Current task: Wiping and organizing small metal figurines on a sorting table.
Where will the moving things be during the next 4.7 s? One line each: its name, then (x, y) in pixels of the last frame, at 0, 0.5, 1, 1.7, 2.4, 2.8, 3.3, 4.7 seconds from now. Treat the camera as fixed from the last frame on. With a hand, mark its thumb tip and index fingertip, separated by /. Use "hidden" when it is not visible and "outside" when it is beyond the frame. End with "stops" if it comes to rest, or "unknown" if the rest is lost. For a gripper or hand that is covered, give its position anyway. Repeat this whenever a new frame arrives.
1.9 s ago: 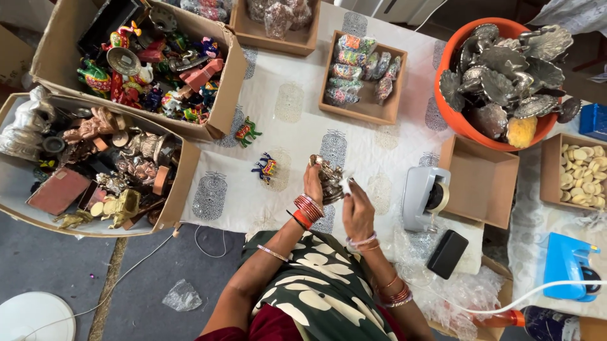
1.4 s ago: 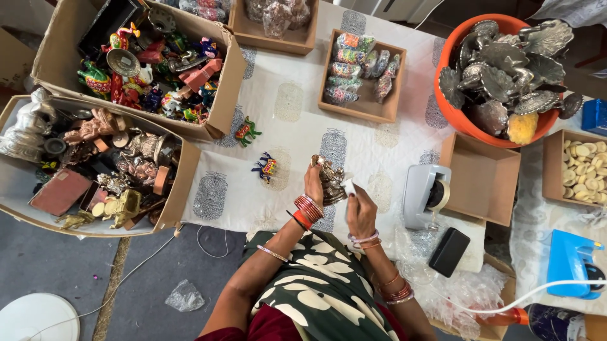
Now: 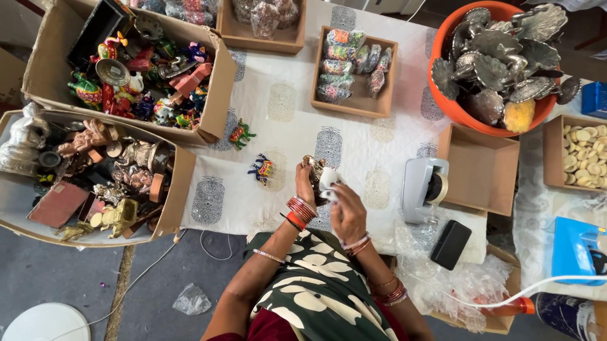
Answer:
shiny metal deity figurine: (318, 176) (316, 171) (315, 165) (327, 198) (329, 195) (330, 204) (328, 207) (324, 186)
white wiping cloth: (328, 182) (328, 181) (326, 169) (334, 169) (337, 166) (340, 176) (337, 178) (331, 180)
left hand: (308, 167)/(311, 167) (308, 167)/(310, 167) (320, 174)/(324, 169) (324, 170)/(332, 167) (324, 166)/(324, 162) (329, 170)/(343, 179) (329, 173)/(342, 186) (316, 164)/(319, 168)
right hand: (335, 200)/(334, 189) (329, 206)/(325, 188) (325, 193)/(323, 175) (335, 188)/(335, 167) (338, 186)/(335, 168) (343, 196)/(338, 180) (342, 197)/(336, 185) (328, 209)/(328, 198)

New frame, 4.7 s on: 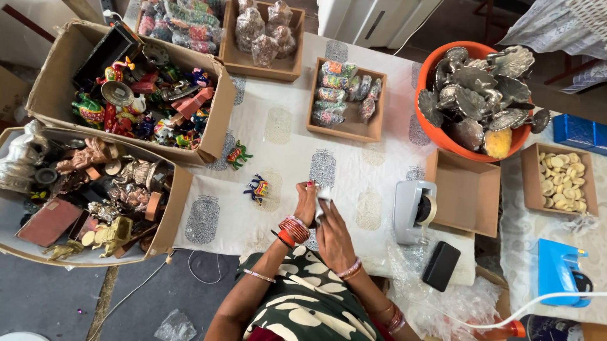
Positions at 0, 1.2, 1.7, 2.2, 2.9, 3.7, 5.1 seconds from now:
white wiping cloth: (323, 198) (321, 200) (321, 194) (325, 179) (323, 189) (353, 194) (334, 188)
left hand: (310, 182)/(312, 186) (304, 181)/(308, 184) (308, 181)/(313, 189) (311, 187)/(319, 189) (309, 183)/(315, 189) (320, 194)/(325, 187) (325, 195)/(323, 179)
right hand: (321, 226)/(321, 215) (317, 227)/(318, 218) (321, 214)/(319, 211) (326, 202)/(326, 195) (323, 210)/(320, 204) (360, 191)/(358, 190) (339, 211)/(334, 200)

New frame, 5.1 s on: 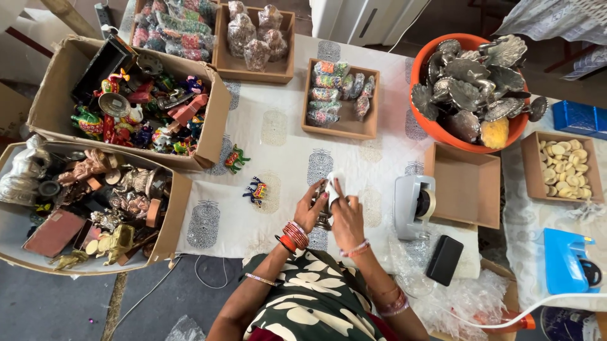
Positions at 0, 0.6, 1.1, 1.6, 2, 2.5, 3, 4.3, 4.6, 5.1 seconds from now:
shiny metal deity figurine: (323, 207) (322, 205) (322, 208) (324, 210) (320, 195) (318, 212) (320, 212) (324, 212) (322, 209) (318, 203)
white wiping cloth: (333, 187) (333, 188) (331, 184) (336, 186) (330, 206) (327, 218) (325, 223) (329, 221) (332, 216) (332, 189)
left hand: (324, 194)/(321, 179) (322, 193)/(318, 178) (326, 199)/(322, 180) (330, 200)/(325, 182) (325, 195)/(320, 181) (324, 214)/(320, 201) (325, 215)/(323, 202) (327, 213)/(326, 202) (326, 209)/(326, 196) (324, 195)/(324, 177)
right hand: (339, 209)/(333, 198) (336, 210)/(331, 194) (337, 207)/(332, 195) (342, 207)/(336, 192) (324, 235)/(321, 218) (312, 254)/(316, 230) (312, 252)/(318, 227) (311, 250)/(317, 229) (322, 243)/(329, 214) (336, 218)/(332, 192)

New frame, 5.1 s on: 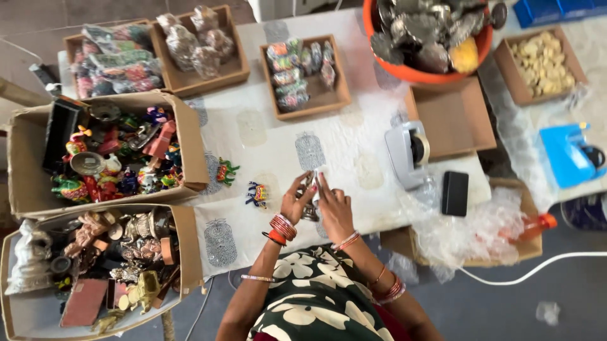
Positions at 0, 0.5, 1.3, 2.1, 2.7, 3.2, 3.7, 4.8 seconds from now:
shiny metal deity figurine: (309, 199) (310, 195) (303, 193) (305, 188) (309, 188) (307, 188) stops
white wiping cloth: (319, 182) (316, 172) (307, 173) (311, 164) (315, 168) (316, 177) (318, 182) (332, 173)
left hand: (312, 190)/(308, 172) (311, 185)/(304, 168) (299, 181)/(292, 165) (305, 175)/(299, 160) (308, 179)/(299, 164) (309, 184)/(297, 169) (312, 185)/(297, 168) (284, 179)/(301, 172)
right hand: (331, 208)/(319, 185) (333, 196)/(321, 185) (322, 199)/(303, 178) (320, 188)/(311, 174) (326, 190)/(318, 179) (323, 197)/(321, 192) (327, 205)/(321, 193) (345, 179)/(346, 162)

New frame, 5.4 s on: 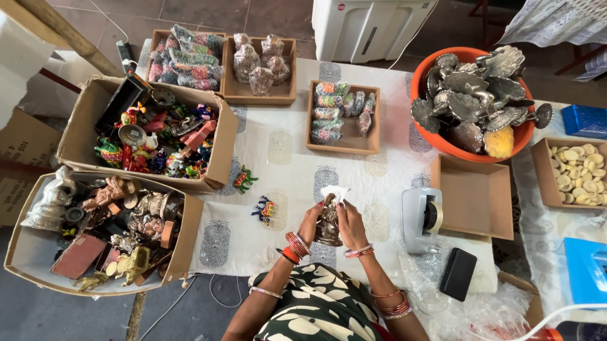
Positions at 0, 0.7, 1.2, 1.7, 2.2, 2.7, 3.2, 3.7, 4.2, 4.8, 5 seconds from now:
shiny metal deity figurine: (328, 222) (319, 216) (317, 214) (317, 216) (330, 221) (308, 205) (307, 208) (312, 208) (314, 209) (312, 210) (309, 203)
white wiping cloth: (335, 193) (328, 206) (325, 204) (324, 199) (328, 189) (323, 212) (317, 217) (327, 210) (331, 209) (329, 209) (312, 214)
left hand: (317, 203)/(325, 205) (310, 201)/(317, 196) (308, 199)/(313, 195) (306, 200)/(316, 200) (318, 203)/(327, 209) (297, 200)/(307, 196) (295, 205)/(304, 199) (296, 204)/(298, 199) (297, 202)/(308, 200) (296, 204)/(299, 199) (296, 204)/(303, 199)
right hand: (338, 207)/(334, 208) (329, 224)/(333, 212) (326, 226)/(329, 207) (329, 222)/(326, 203) (344, 193)/(338, 196) (324, 240)/(321, 220) (317, 235)/(319, 228) (325, 223)/(328, 219) (332, 218)/(329, 219) (329, 225)/(329, 219) (318, 236)/(315, 229)

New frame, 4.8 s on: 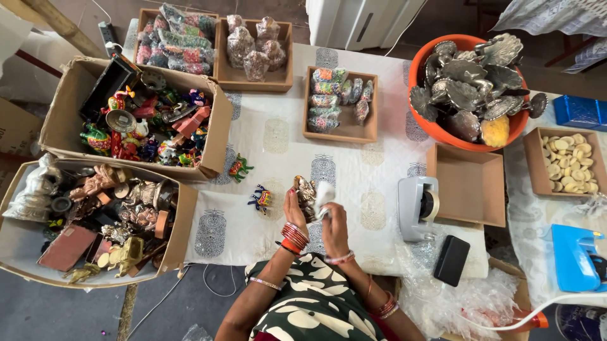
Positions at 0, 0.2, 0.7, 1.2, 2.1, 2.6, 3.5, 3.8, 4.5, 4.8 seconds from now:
white wiping cloth: (324, 197) (307, 202) (311, 199) (312, 200) (317, 201) (321, 198) (312, 199) (323, 197) stops
right hand: (325, 213)/(324, 207) (313, 224)/(310, 217) (309, 221)/(307, 212) (316, 217)/(312, 208) (324, 210)/(321, 204) (328, 209)/(323, 202) (311, 226)/(307, 215) (330, 211)/(327, 204) (324, 219)/(320, 210) (333, 208)/(326, 206)

